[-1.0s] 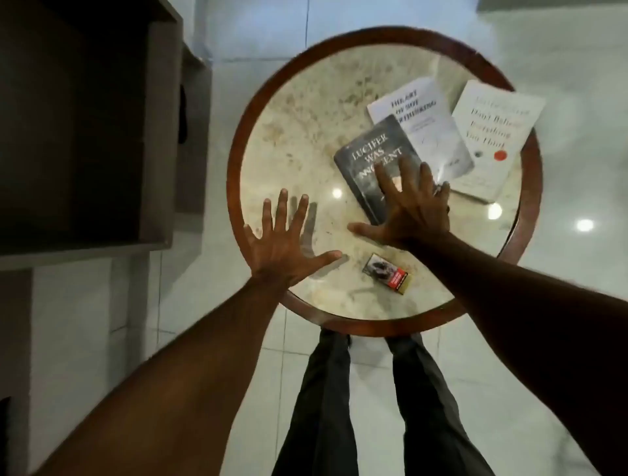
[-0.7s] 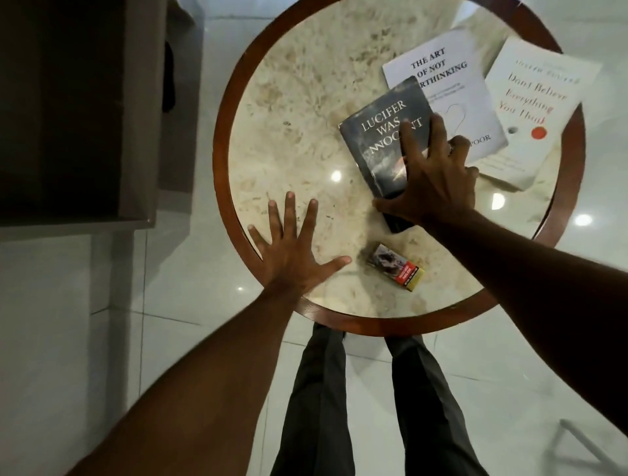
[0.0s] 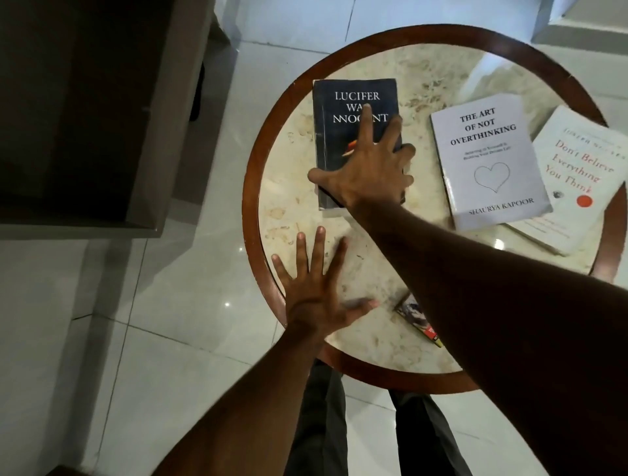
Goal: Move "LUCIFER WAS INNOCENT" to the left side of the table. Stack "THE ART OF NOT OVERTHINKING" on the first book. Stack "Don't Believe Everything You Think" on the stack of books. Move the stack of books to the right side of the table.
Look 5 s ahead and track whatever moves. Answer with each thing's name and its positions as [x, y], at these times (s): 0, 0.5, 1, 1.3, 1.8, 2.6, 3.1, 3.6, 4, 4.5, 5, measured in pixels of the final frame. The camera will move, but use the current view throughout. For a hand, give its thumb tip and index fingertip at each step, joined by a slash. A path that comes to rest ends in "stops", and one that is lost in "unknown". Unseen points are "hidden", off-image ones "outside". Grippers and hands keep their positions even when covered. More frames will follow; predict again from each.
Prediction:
black book "Lucifer Was Innocent": [358, 143] [337, 144] [337, 144] [337, 144] hidden hidden hidden hidden hidden [347, 29] [351, 90]
lavender book "The Art of Not Overthinking": [490, 161] [490, 161] [479, 163] [471, 127] [340, 139] [344, 143] [344, 143] [347, 113] [350, 85] [354, 45] [356, 107]
white book "Don't Believe Everything You Think": [573, 180] [573, 180] [573, 180] [573, 180] [573, 180] [558, 178] [462, 130] [347, 143] [344, 142] [347, 123] [352, 140]
left hand: [374, 296]/[338, 235] [371, 297]/[336, 237] [374, 297]/[338, 235] [375, 296]/[339, 235] [373, 293]/[339, 236] [375, 298]/[338, 235] [375, 297]/[340, 234] [368, 273]/[329, 239] [319, 138]/[318, 145] [304, 138]/[302, 112] [315, 153]/[304, 131]
right hand: [307, 172]/[368, 108] [350, 150]/[401, 109] [481, 194]/[535, 157] [488, 159]/[506, 150] [365, 162]/[378, 152] [547, 210]/[604, 196] [478, 161]/[503, 151] [376, 164]/[390, 155] [378, 143]/[384, 150] [397, 137]/[392, 107] [401, 146]/[399, 110]

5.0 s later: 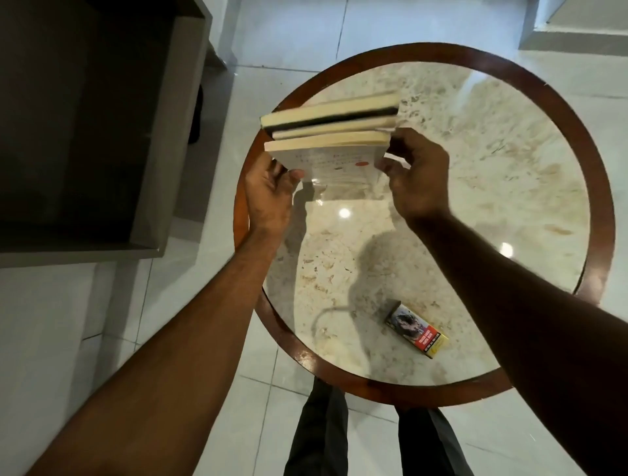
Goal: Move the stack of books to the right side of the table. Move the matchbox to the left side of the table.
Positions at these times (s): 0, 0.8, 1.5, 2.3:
white book "Don't Believe Everything You Think": [332, 159] [520, 169] [525, 169] [525, 169]
small red and yellow matchbox: [416, 329] [416, 329] [409, 330] [335, 142]
left hand: [297, 173]/[286, 152] [479, 174]/[466, 183] [380, 250]/[355, 202] [378, 249]/[352, 203]
right hand: [379, 162]/[373, 129] [562, 172]/[560, 171] [405, 365]/[400, 302] [318, 142]/[341, 109]

